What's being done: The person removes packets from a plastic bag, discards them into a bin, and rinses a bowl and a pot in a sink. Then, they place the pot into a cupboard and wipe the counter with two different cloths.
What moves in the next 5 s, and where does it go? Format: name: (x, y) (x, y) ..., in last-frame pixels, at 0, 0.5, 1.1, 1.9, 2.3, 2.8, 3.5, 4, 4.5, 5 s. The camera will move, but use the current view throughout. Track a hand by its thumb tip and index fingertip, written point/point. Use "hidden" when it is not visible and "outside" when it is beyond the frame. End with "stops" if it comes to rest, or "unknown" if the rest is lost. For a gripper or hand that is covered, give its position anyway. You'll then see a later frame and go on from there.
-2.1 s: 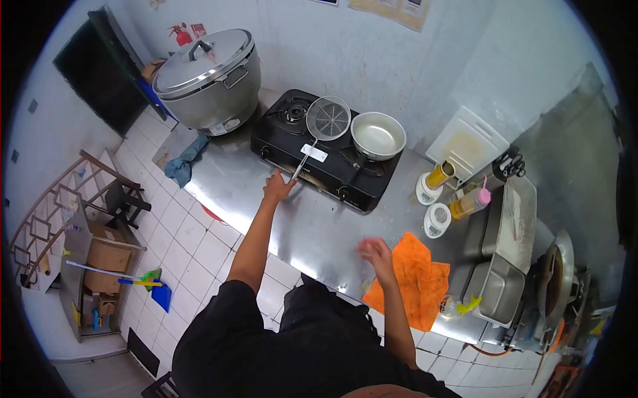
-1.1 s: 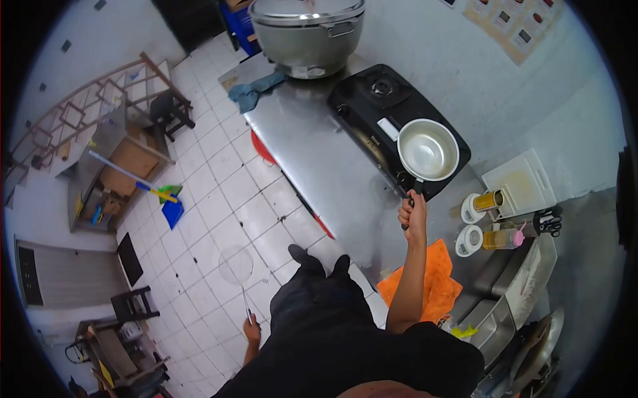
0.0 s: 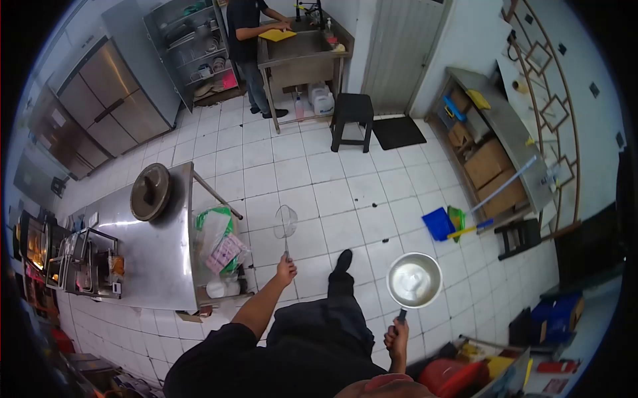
wire skimmer: (285, 224) (252, 255) (248, 175) (259, 123) (272, 127) (269, 122) (258, 121) (227, 127) (207, 119) (177, 127)
silver saucepan with black handle: (414, 281) (381, 119) (333, 40) (318, 24) (318, 28) (317, 32) (320, 34) (259, 85) (230, 86) (177, 50)
left hand: (284, 253)/(289, 262) (261, 267)/(269, 274) (260, 179)/(268, 179) (271, 126)/(279, 124) (282, 131)/(289, 124) (282, 126)/(289, 121) (276, 123)/(285, 124) (248, 131)/(254, 138) (223, 125)/(228, 128) (188, 128)/(191, 128)
right hand: (397, 319)/(396, 321) (385, 154)/(387, 157) (345, 58)/(345, 60) (331, 35)/(333, 36) (330, 38)/(331, 42) (329, 42)/(332, 43) (335, 50)/(337, 45) (287, 84)/(284, 84) (254, 87)/(253, 87) (193, 54)/(193, 54)

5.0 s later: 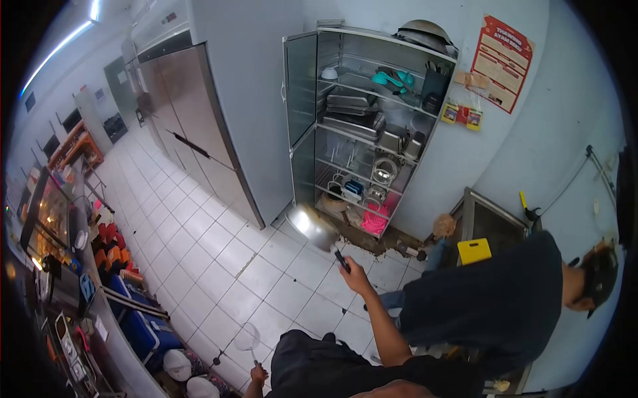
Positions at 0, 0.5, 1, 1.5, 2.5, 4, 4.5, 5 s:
wire skimmer: (247, 338) (253, 270) (289, 212) (316, 184) (347, 157) (349, 55) (351, 65) hidden
silver saucepan with black handle: (313, 227) (336, 34) (362, 8) (412, 7) (442, 26) (435, 24) (435, 24) hidden
left hand: (260, 362)/(264, 368) (260, 291)/(259, 300) (282, 238)/(279, 248) (303, 207)/(299, 218) (317, 179)/(313, 190) (308, 198)/(307, 205) (290, 279)/(285, 283) (312, 291)/(315, 293)
right hand: (340, 268)/(342, 262) (363, 65)/(369, 64) (387, 15)/(392, 15) (441, 14)/(448, 17) (460, 48)/(464, 47) (378, 71)/(377, 68) (376, 71)/(375, 68) (348, 79)/(344, 74)

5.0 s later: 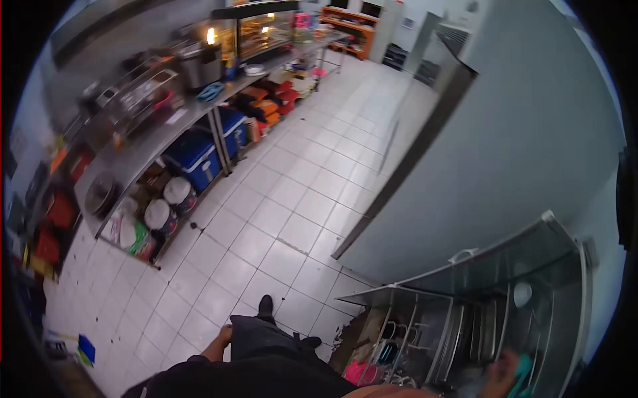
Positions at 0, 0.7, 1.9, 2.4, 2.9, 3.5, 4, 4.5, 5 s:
left hand: (237, 326)/(237, 328) (118, 247)/(117, 238) (71, 292)/(73, 292) (55, 233)/(57, 233) (48, 208)/(49, 207) (54, 158)/(54, 156) (48, 177)/(49, 177) (43, 184)/(45, 184) (43, 181)/(44, 181)
right hand: (494, 362)/(506, 349) (173, 293)/(178, 286) (73, 207)/(71, 207) (64, 199)/(64, 199) (58, 171)/(57, 171) (57, 155)/(57, 155) (54, 151)/(53, 149) (54, 156)/(53, 153) (45, 150)/(46, 147)

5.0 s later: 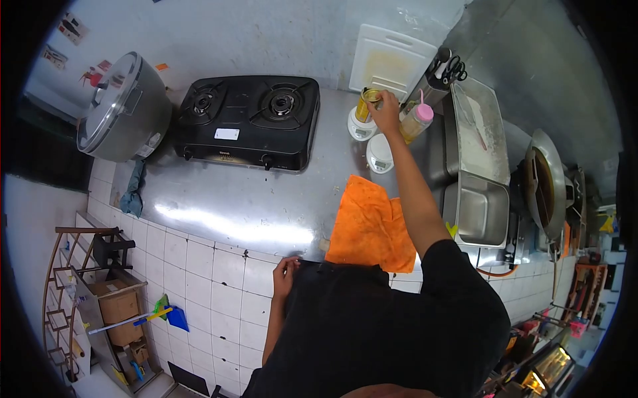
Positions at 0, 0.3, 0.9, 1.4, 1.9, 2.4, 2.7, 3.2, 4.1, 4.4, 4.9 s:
orange cloth: (369, 227) (369, 227) (374, 228) (377, 231) (370, 235) (364, 233) (366, 230) (369, 228) (349, 158) (317, 204) (243, 281)
spray bottle with yellow trigger: (451, 231) (451, 231) (451, 231) (440, 218) (437, 196) stops
white digital kitchen scale: (379, 153) (379, 153) (379, 153) (379, 153) (379, 153) (381, 152) (367, 163) (393, 163) stops
left hand: (292, 261)/(297, 259) (308, 251)/(313, 248) (352, 215)/(344, 206) (351, 219)/(344, 211) (344, 224)/(342, 221) (342, 231)/(333, 228) (343, 231)/(335, 227) (346, 222)/(353, 206) (331, 175)/(337, 157) (290, 246)/(288, 222) (267, 302)/(262, 274)
right hand: (369, 103)/(379, 94) (386, 163)/(391, 154) (411, 232)/(420, 223) (452, 212)/(462, 201) (396, 177)/(398, 165) (371, 153)/(382, 138) (356, 164)/(366, 147) (396, 217)/(408, 204) (326, 151)/(326, 132) (304, 200)/(294, 187) (257, 249)/(246, 248)

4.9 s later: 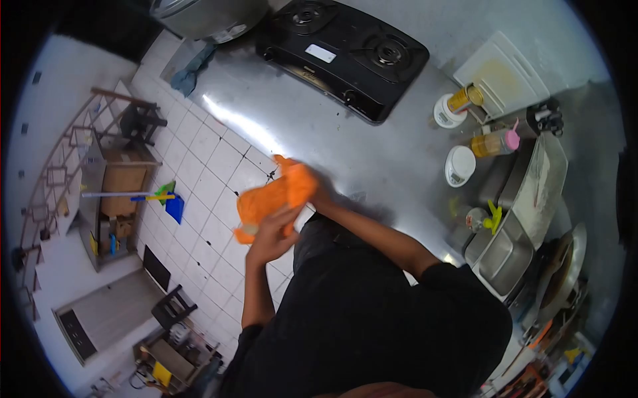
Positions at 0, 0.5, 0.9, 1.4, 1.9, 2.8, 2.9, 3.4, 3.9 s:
orange cloth: (274, 200) (372, 195) (300, 127) (169, 256) (228, 167) (155, 190) (157, 176) (183, 84) (256, 128)
left hand: (293, 233)/(304, 202) (337, 194)/(352, 166) (269, 123)/(272, 100) (172, 266)/(159, 257) (204, 196)/(216, 164) (135, 185)/(140, 171) (144, 167)/(145, 154) (161, 126)/(146, 100) (227, 85)/(227, 78)
right hand: (302, 175)/(290, 169) (384, 180)/(406, 167) (302, 102)/(321, 90) (195, 226)/(191, 226) (256, 186)/(251, 156) (168, 196)/(166, 187) (162, 187)/(161, 168) (218, 120)/(212, 118) (297, 112)/(303, 104)

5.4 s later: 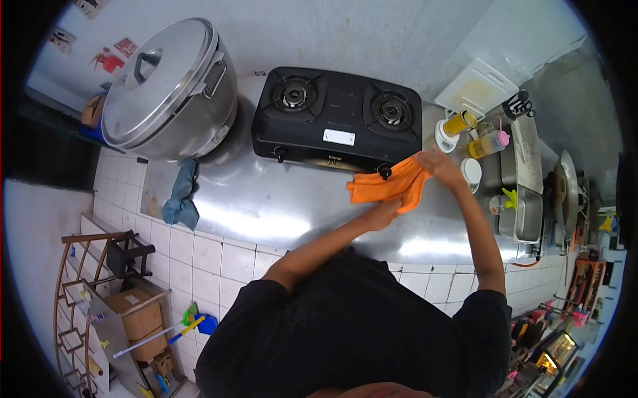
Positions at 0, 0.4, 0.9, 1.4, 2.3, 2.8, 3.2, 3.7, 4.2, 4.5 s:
orange cloth: (394, 185) (361, 184) (316, 205) (320, 212) (325, 209) stops
blue cloth: (181, 198) (181, 198) (181, 198) (181, 198) (181, 198) (184, 196) (196, 209) (211, 222) (201, 256) (241, 255)
left hand: (398, 214)/(402, 204) (306, 168)/(308, 156) (269, 251)/(272, 242) (313, 216)/(311, 197) (295, 219)/(290, 202) (193, 178)/(188, 171) (199, 231)/(205, 224) (174, 208)/(171, 206) (163, 255)/(163, 256) (210, 251)/(209, 240)
right hand: (431, 166)/(419, 157) (432, 170)/(420, 163) (354, 263)/(351, 251) (336, 201)/(342, 184) (352, 202)/(355, 187) (284, 244)/(283, 238) (243, 238)/(243, 236) (232, 242)/(230, 233) (202, 278)/(198, 264) (279, 284)/(280, 276)

